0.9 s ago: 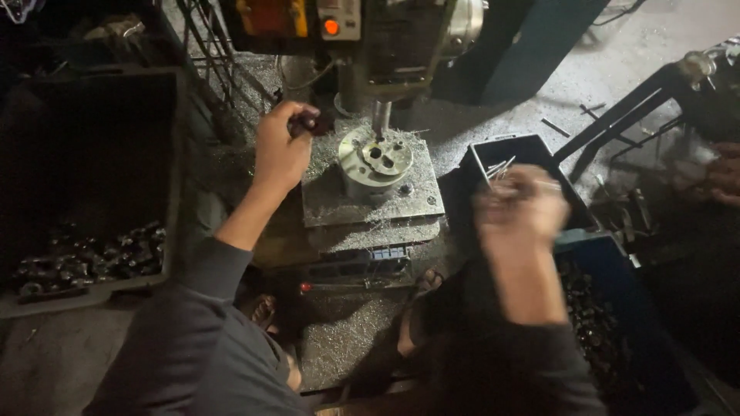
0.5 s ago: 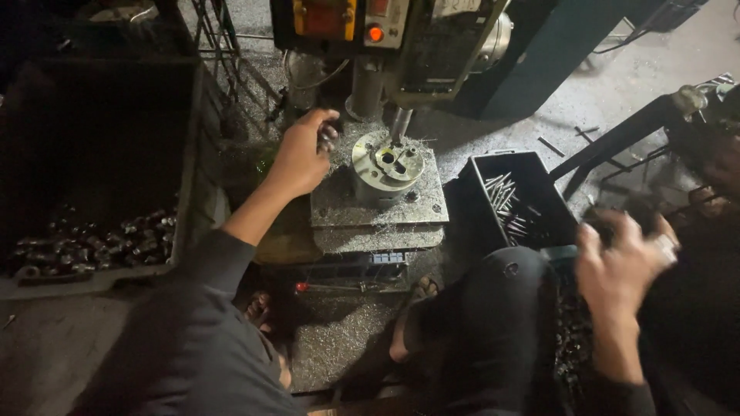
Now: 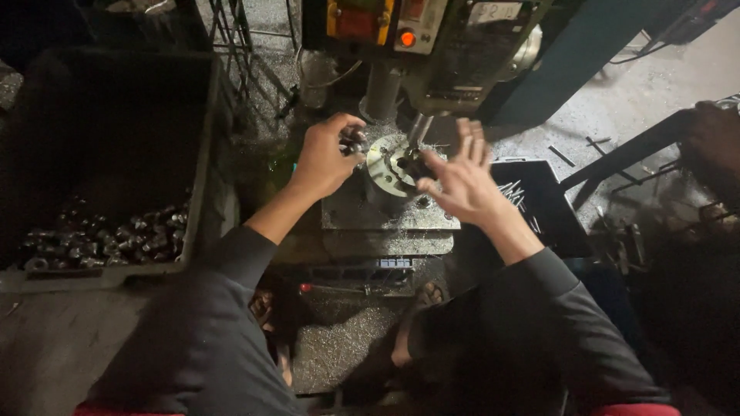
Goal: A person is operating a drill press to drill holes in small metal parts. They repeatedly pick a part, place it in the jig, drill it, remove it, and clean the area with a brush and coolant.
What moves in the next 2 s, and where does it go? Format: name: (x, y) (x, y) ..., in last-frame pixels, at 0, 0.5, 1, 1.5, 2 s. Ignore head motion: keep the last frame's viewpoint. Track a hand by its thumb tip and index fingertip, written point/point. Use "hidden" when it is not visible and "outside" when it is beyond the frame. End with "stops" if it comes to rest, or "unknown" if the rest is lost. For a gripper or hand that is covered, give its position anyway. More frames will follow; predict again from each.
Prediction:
small dark metal part: (350, 141) (397, 153) (403, 157) stops
left hand: (359, 158)/(363, 127) (405, 165)/(413, 143) (393, 161)/(402, 149) (392, 153)/(410, 138) (392, 161)/(405, 146)
right hand: (410, 180)/(421, 151) (465, 158)/(475, 143) (462, 172)/(459, 157) (451, 182)/(450, 170) (441, 186)/(448, 168)

